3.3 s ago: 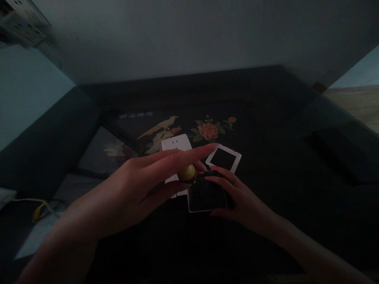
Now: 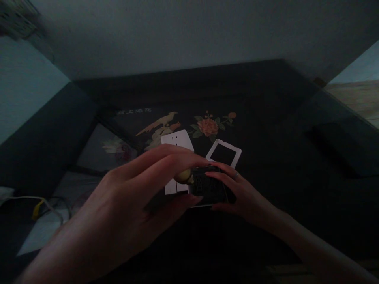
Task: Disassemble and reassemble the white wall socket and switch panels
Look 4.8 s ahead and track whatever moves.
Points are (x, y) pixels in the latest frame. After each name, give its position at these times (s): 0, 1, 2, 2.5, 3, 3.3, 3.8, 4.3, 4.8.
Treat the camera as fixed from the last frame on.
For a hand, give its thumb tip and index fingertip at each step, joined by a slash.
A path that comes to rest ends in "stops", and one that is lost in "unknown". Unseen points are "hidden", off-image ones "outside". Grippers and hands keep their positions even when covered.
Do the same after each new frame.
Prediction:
yellow and black screwdriver: (185, 176) (188, 182) (183, 159) (174, 177) (186, 172) (181, 174) (179, 172) (184, 172) (189, 173)
left hand: (195, 187)/(206, 168) (185, 186)/(218, 165) (201, 159)/(189, 160) (165, 183)/(199, 168) (199, 182)/(191, 170) (200, 178)/(205, 165) (177, 182)/(196, 157) unknown

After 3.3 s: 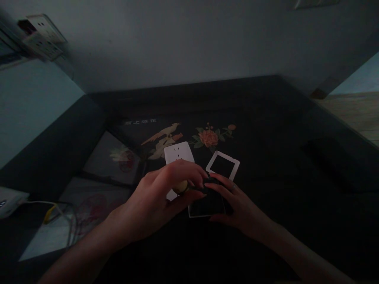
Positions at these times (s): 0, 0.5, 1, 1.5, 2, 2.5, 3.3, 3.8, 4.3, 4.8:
yellow and black screwdriver: (181, 187) (180, 185) (184, 186) (188, 187) (185, 181) (186, 180) (188, 186) (187, 179) stops
left hand: (198, 190)/(202, 180) (178, 193)/(195, 172) unknown

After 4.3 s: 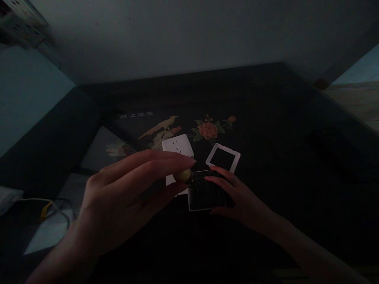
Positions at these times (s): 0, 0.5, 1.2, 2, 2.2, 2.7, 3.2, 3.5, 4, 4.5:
yellow and black screwdriver: (183, 176) (185, 174) (178, 175) (175, 172) (180, 171) (180, 183) (189, 177) (186, 178) (188, 181) (186, 175)
left hand: (183, 181)/(194, 166) (181, 181)/(191, 165) (182, 182)/(180, 169) (182, 178)/(185, 163) (183, 176)/(190, 163) (175, 184)/(188, 175) (186, 187)/(191, 175) (177, 185)/(188, 172) (189, 185)/(198, 173) (188, 178)/(195, 166)

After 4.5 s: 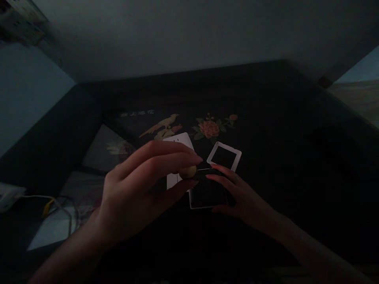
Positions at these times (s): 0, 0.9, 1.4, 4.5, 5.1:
yellow and black screwdriver: (188, 172) (180, 176) (183, 178) hidden hidden
left hand: (190, 175)/(198, 163) (186, 179)/(190, 169) (184, 180)/(194, 173) unknown

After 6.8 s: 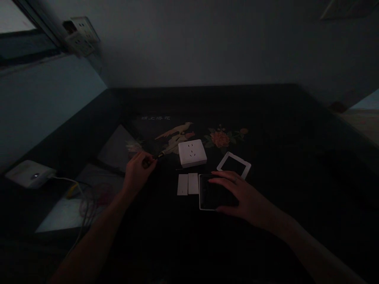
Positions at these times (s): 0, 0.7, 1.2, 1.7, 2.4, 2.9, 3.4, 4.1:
left hand: (155, 161)/(152, 162) (161, 163)/(161, 157) (204, 202)/(204, 174) (209, 190)/(211, 181) (208, 191)/(201, 178) (202, 187)/(203, 184) (198, 188)/(204, 186) (199, 188)/(204, 186)
right hand: (217, 207)/(208, 183) (217, 207)/(209, 183) (222, 202)/(216, 184) (222, 206)/(220, 188) (221, 200)/(219, 188) (214, 202)/(214, 187) (214, 202)/(212, 189) (214, 203)/(211, 190)

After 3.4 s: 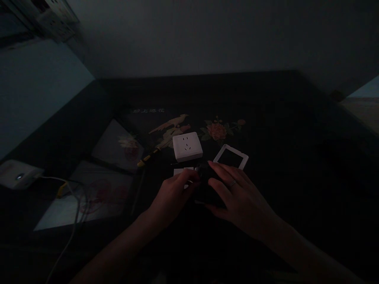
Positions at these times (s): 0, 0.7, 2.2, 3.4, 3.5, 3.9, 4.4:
black square switch module: (212, 182) (211, 184) (209, 185) (205, 182) (204, 182) (199, 181) (195, 181)
left hand: (193, 183)/(199, 181) (195, 183)/(199, 181) (198, 188)/(201, 175) (195, 172)/(193, 167) (193, 171)/(190, 165) (189, 174)/(186, 168) (188, 174)/(190, 160)
right hand: (210, 196)/(208, 183) (209, 197)/(207, 184) (214, 186)/(208, 181) (203, 173)/(200, 169) (200, 171)/(198, 167) (196, 168)/(193, 168) (186, 162)/(186, 161)

